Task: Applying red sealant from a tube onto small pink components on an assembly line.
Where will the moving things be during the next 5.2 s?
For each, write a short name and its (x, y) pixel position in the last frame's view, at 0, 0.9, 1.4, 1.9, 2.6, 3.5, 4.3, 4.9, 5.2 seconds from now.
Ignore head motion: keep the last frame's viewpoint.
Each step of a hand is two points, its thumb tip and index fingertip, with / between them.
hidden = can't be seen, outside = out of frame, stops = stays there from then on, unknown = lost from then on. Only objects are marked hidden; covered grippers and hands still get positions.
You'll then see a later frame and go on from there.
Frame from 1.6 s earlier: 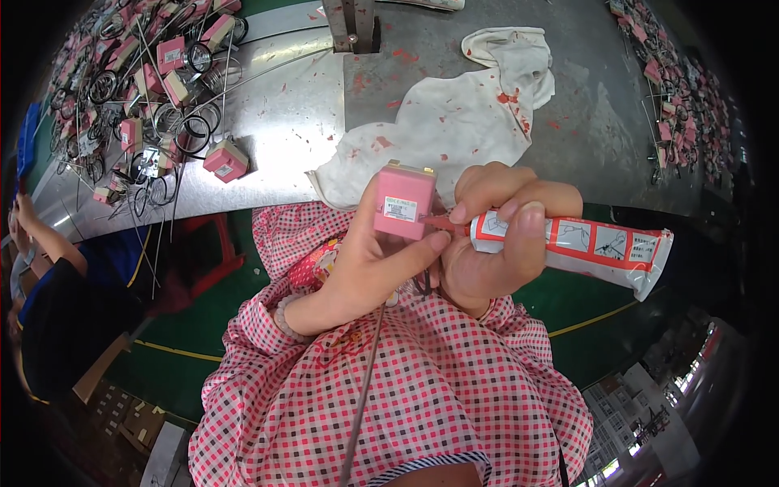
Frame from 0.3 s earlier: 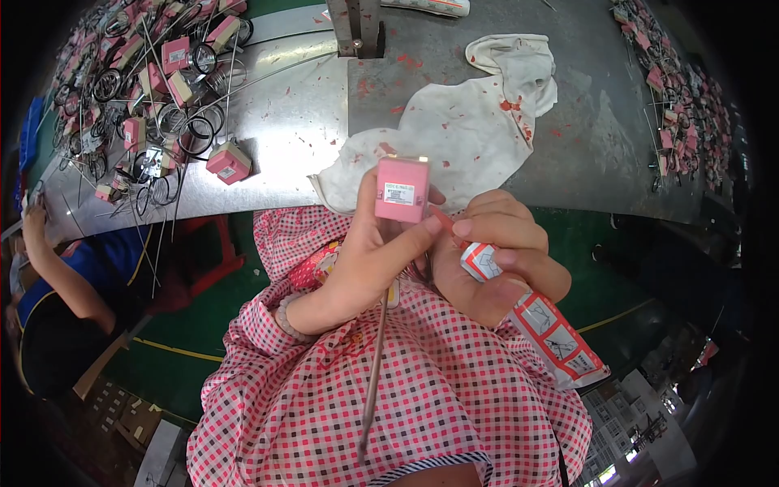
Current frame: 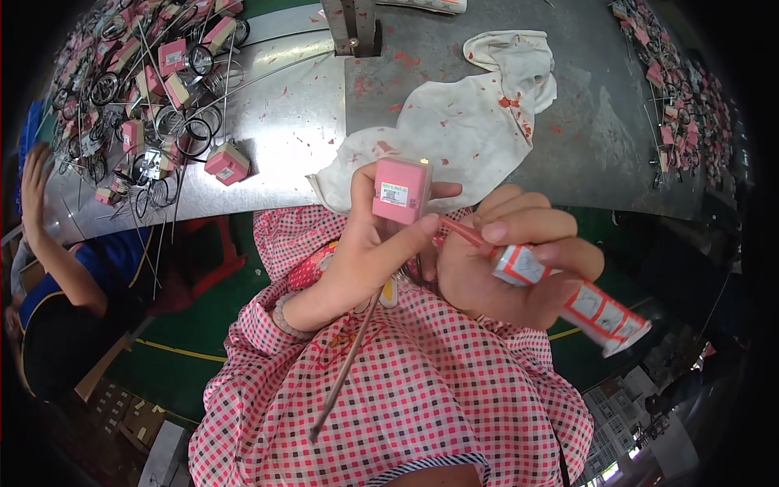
red and white sealant tube with nozzle: (562, 290) (570, 207) (573, 215) (572, 216) (577, 224) (575, 227) (571, 218) (608, 199) (609, 201)
pink thermostat with coiled wire: (402, 191) (406, 237) (406, 247) (405, 246) (403, 244) (404, 244) (396, 228) hidden hidden
left hand: (426, 224)/(405, 174) (384, 261)/(427, 190) (380, 281)/(423, 200) (387, 279)/(422, 197) (387, 276)/(423, 194) (385, 278)/(421, 188) (381, 252)/(415, 181) unknown
right hand: (577, 304)/(546, 250) (588, 188)/(546, 189) (578, 202)/(539, 206) (568, 205)/(532, 206) (567, 211)/(535, 207) (559, 214)/(531, 214) (599, 212)/(549, 206) (610, 169)/(586, 174) (612, 178)/(591, 178)

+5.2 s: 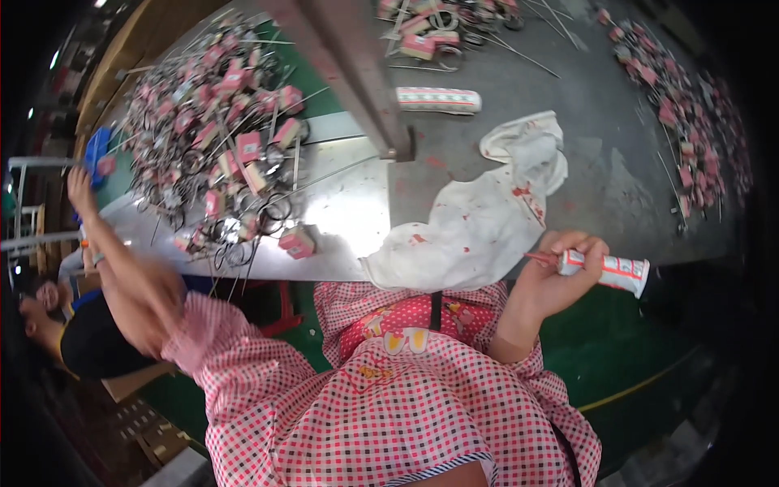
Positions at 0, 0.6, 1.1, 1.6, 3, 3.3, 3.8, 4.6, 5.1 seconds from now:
red and white sealant tube with nozzle: (601, 269) (604, 276) (619, 305) (636, 314) (561, 324) (556, 316) (544, 329) (534, 377) (535, 372)
pink thermostat with coiled wire: (419, 46) (419, 46) (429, 38) (518, 263) (446, 309) (445, 309) (442, 304) (444, 300) (446, 296)
left hand: (133, 316)/(163, 323) (446, 283)/(456, 265) (443, 50)/(408, 38) (505, 311)/(503, 205) (459, 357)/(452, 269) (458, 347)/(451, 273) (458, 342)/(448, 269) (461, 345)/(450, 265) (461, 332)/(451, 249)
right hand: (603, 247)/(585, 251) (603, 255)/(587, 258) (622, 285)/(606, 286) (647, 300)/(631, 297) (565, 318)/(539, 313) (550, 308)/(528, 307) (532, 319)/(518, 313) (539, 380)/(521, 351) (547, 394)/(528, 348)

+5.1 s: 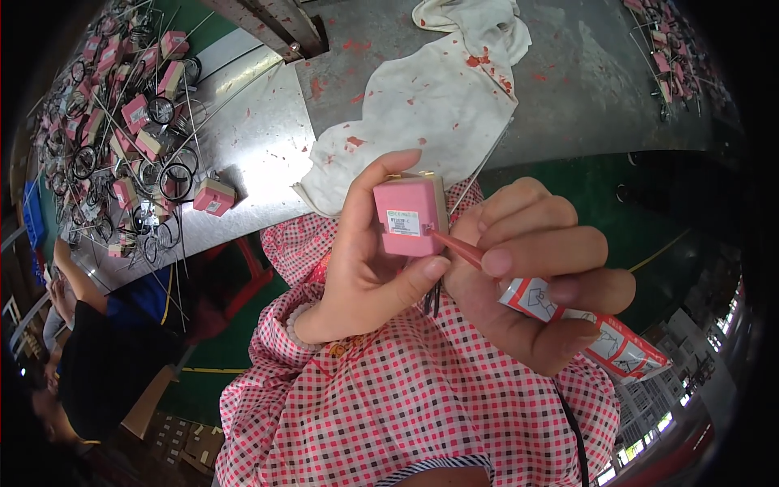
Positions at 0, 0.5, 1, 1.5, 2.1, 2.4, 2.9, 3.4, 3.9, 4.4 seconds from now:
red and white sealant tube with nozzle: (579, 324) (618, 257) (603, 229) (586, 169) (566, 153) (562, 150) (561, 146) (569, 148) (560, 151) (670, 191)
pink thermostat with coiled wire: (409, 215) (391, 213) (405, 228) (407, 226) (400, 224) (398, 225) (399, 222) (404, 217) (399, 213) (308, 216)
left hand: (444, 261)/(398, 146) (376, 240)/(408, 164) (365, 242)/(432, 185) (375, 215)/(425, 186) (378, 206)/(420, 184) (373, 206)/(418, 186) (380, 202)/(422, 183) (387, 200)/(429, 178) (374, 197)/(424, 180) (269, 220)/(316, 168)
right hand: (598, 353)/(564, 287) (650, 263)/(609, 238) (620, 210)/(572, 209) (554, 187)/(544, 147) (488, 162)/(465, 128) (472, 159)/(463, 132) (472, 148)/(452, 129) (450, 157)/(499, 98) (501, 162)/(482, 130) (732, 204)/(641, 162)

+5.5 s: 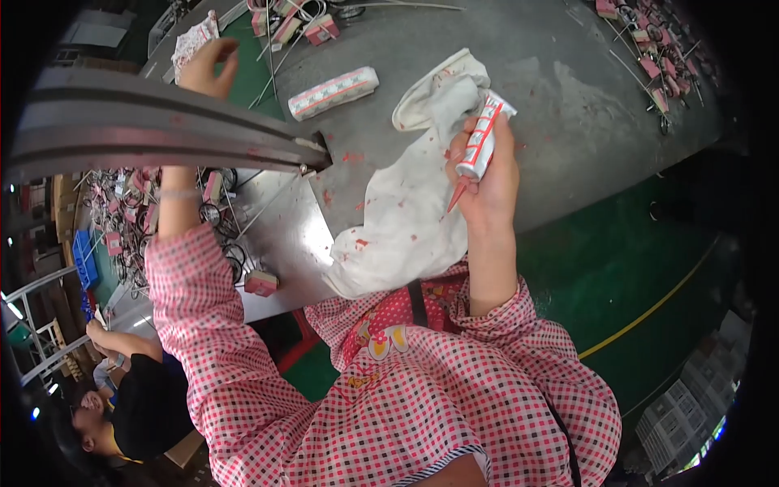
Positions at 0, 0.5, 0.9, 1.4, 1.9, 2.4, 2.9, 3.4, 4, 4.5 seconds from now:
red and white sealant tube with nozzle: (482, 138) (480, 134) (483, 131) (486, 135) (481, 177) (461, 312) (461, 321) (451, 323) (436, 379) (447, 387)
pink thermostat with coiled wire: (263, 22) (259, 40) (220, 53) (35, 201) (243, 358) (361, 338) (362, 340) (364, 336) (365, 338) hidden
left hand: (233, 52)/(234, 40) (267, 44)/(252, 41) (234, 62)/(225, 36) (32, 192)/(37, 181) (195, 362)/(232, 353) (317, 281)/(374, 312) (311, 282)/(376, 310) (319, 276)/(375, 308) (322, 282)/(377, 312) unknown
right hand: (508, 117)/(471, 123) (499, 115)/(470, 125) (501, 113)/(475, 120) (502, 117)/(477, 125) (505, 146)/(471, 154) (512, 303)/(445, 285) (511, 312)/(435, 293) (502, 312)/(421, 301) (483, 410)/(416, 365) (490, 423)/(432, 384)

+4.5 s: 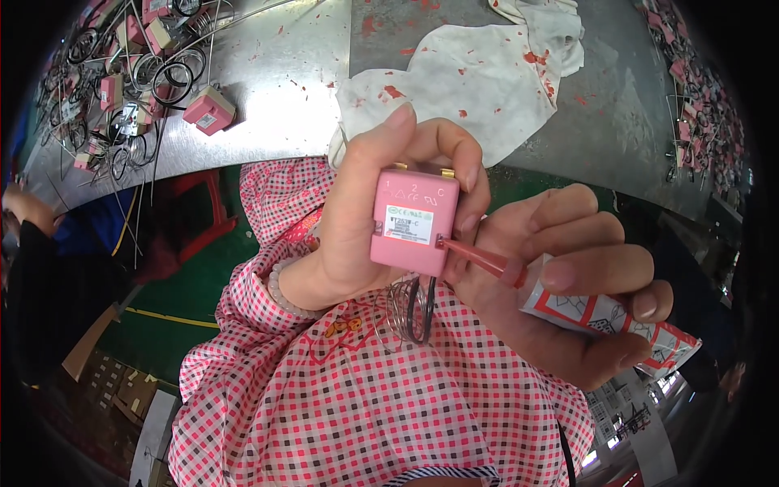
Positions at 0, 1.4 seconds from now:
red and white sealant tube with nozzle: (602, 314) (629, 272)
right hand: (634, 366)/(663, 297) (669, 301)/(674, 243)

